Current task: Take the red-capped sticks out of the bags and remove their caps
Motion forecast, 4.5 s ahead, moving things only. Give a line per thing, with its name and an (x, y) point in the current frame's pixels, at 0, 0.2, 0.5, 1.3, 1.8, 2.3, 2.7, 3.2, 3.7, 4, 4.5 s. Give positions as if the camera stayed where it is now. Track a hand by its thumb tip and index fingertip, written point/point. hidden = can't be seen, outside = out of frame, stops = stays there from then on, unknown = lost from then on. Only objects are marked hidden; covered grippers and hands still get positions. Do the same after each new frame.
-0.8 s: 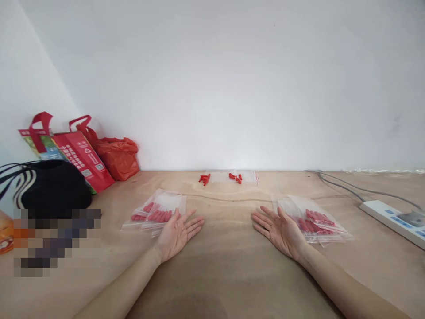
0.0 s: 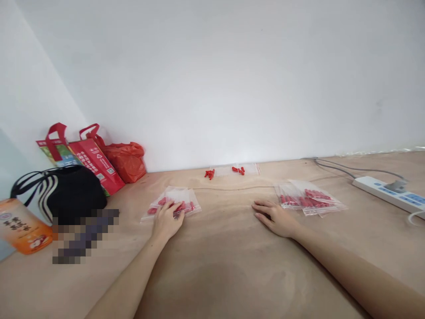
clear zip bag of red-capped sticks: (177, 201) (181, 202) (214, 197) (237, 205) (237, 205) (237, 205) (235, 205) (236, 206) (238, 212) (238, 211) (239, 216)
left hand: (183, 210)/(183, 204) (178, 204)/(183, 206) (202, 200)/(207, 200) (232, 221)/(235, 216) (233, 221)/(234, 225) (235, 220)/(238, 220) (234, 219)/(237, 225) (235, 221)/(236, 227) (233, 223)/(232, 202) (230, 220)/(232, 213) (229, 219)/(232, 213)
right hand: (257, 215)/(250, 207) (258, 215)/(251, 207) (258, 215)/(251, 206) (246, 217)/(242, 219) (240, 223)/(240, 221) (242, 218)/(242, 223) (242, 221)/(241, 223) (242, 216)/(243, 222) (255, 213)/(249, 218) (258, 213)/(248, 214) (250, 226)/(244, 209)

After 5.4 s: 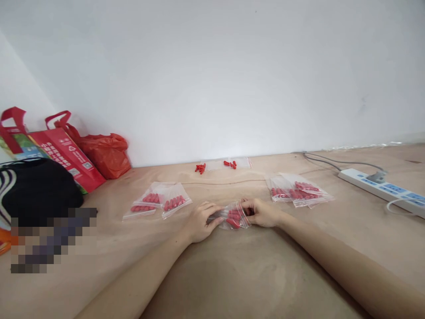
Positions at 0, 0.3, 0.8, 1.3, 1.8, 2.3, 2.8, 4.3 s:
clear zip bag of red-capped sticks: (230, 215) (230, 215) (226, 213) (225, 213) stops
bunch of red-capped sticks: hidden hidden (242, 207) (244, 208) (259, 203) (266, 190) (257, 196) (258, 198)
red-capped stick: hidden hidden hidden hidden (245, 221) (245, 221) (245, 221) (274, 191)
left hand: (223, 218)/(226, 211) (223, 218)/(225, 211) (217, 216)/(219, 209) (216, 216)/(219, 210) (213, 215)/(216, 208) (213, 215)/(216, 207) (214, 215)/(217, 208) (212, 217)/(215, 203)
right hand: (239, 225)/(230, 214) (239, 219)/(229, 216) (245, 212)/(239, 207) (243, 215)/(238, 207) (259, 206)/(255, 202) (266, 189)/(261, 186) (260, 200)/(253, 192) (274, 194)/(273, 198)

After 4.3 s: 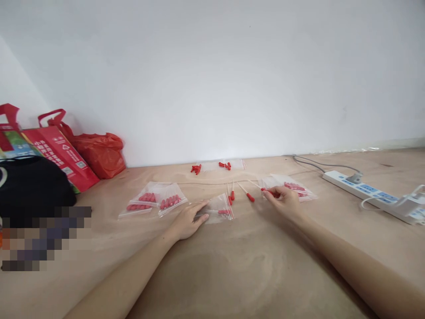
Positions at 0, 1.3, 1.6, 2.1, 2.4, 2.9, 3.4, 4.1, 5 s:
clear zip bag of red-capped sticks: (217, 209) (216, 212) (218, 215) (218, 219) (216, 219) (150, 209) (146, 214) stops
clear zip bag of red-capped sticks: (171, 198) (171, 198) (171, 198) (171, 198) (171, 198) (171, 198) (172, 197) (216, 193) (211, 199)
red-capped stick: (264, 191) hidden (255, 197) hidden hidden hidden hidden hidden hidden
bunch of red-capped sticks: (223, 212) (249, 200) (260, 187) (247, 197) stops
left hand: (207, 215)/(210, 202) (206, 221)/(210, 208) (210, 217)/(211, 213) (217, 226)/(222, 214) (213, 218)/(214, 202) (146, 196)/(139, 196) (181, 204)/(181, 206) (221, 205)/(226, 207) (210, 213)/(212, 215)
right hand: (264, 193)/(264, 197) (251, 202)/(247, 200) (259, 190)/(257, 186) (244, 200)/(246, 198) (245, 203)/(244, 202) (245, 203)/(243, 203) (243, 204)/(242, 206) (244, 204)/(242, 205) (236, 204)/(234, 201)

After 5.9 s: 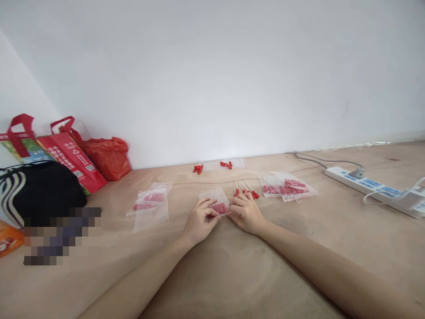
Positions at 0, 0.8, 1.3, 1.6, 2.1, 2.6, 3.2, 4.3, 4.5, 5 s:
clear zip bag of red-capped sticks: (215, 203) (215, 204) (214, 206) (217, 211) (222, 220) stops
bunch of red-capped sticks: hidden hidden hidden hidden hidden hidden hidden (243, 218) (248, 219) (275, 182)
left hand: (217, 216)/(220, 218) (221, 216)/(222, 219) (211, 207)/(212, 208) (211, 215)/(216, 207) (215, 228)/(219, 216) (217, 222)/(216, 210) (215, 221)/(216, 214) (213, 223)/(215, 211) (212, 224)/(220, 209) (211, 222)/(220, 210)
right hand: (228, 212)/(228, 214) (227, 215)/(223, 220) (225, 216)/(224, 221) (231, 217)/(232, 221) (237, 217)/(229, 214) (230, 232)/(222, 213) (231, 223)/(222, 218) (250, 225)/(239, 215) (251, 225)/(244, 220) (274, 185)/(273, 182)

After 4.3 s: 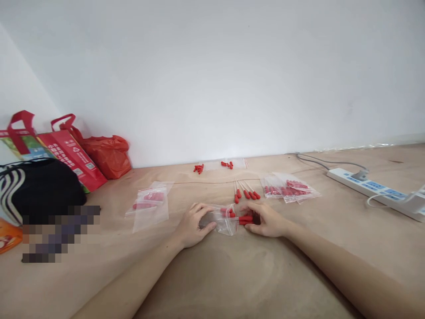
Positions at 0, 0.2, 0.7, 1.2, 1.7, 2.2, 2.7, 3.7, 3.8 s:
clear zip bag of red-capped sticks: (224, 220) (223, 220) (221, 220) (219, 220) (220, 220) (223, 221) (225, 223) (209, 219) (207, 217)
bunch of red-capped sticks: (244, 220) (249, 220) (277, 184) (264, 190) (259, 194) stops
bunch of red-capped sticks: (228, 213) (228, 213) (228, 213) (228, 213) (228, 213) (230, 216) (241, 218) (256, 224) (259, 223)
left hand: (213, 224)/(216, 212) (212, 225)/(220, 210) (211, 223)/(220, 211) (204, 222)/(217, 211) (208, 222)/(219, 213) (213, 226)/(225, 212) (216, 232)/(223, 212) (237, 227)/(233, 209) (234, 231)/(232, 212)
right hand: (251, 226)/(240, 216) (252, 226)/(245, 221) (276, 186)/(275, 183) (259, 191)/(260, 190) (243, 209)/(243, 212) (233, 223)/(236, 219) (242, 223)/(237, 220) (264, 232)/(262, 228) (265, 231)/(262, 225)

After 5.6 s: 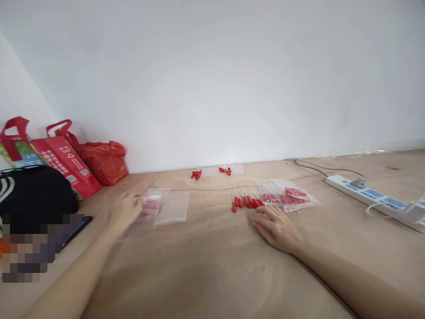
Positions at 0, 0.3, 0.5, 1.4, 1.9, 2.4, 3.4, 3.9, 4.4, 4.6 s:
clear zip bag of red-capped sticks: (151, 203) (150, 202) (161, 205) (213, 219) (209, 219) (211, 215) (211, 216) (220, 230) (232, 244) (228, 240)
left hand: (143, 199)/(144, 199) (145, 187)/(138, 197) unknown
right hand: (257, 223)/(251, 222) (256, 223)/(250, 223) (256, 223)/(250, 223) (235, 224)/(231, 215) (232, 222)/(228, 224) (232, 224)/(228, 224) (223, 226)/(221, 230) (240, 236)/(239, 242) (240, 240)/(236, 233) (238, 245)/(230, 231)

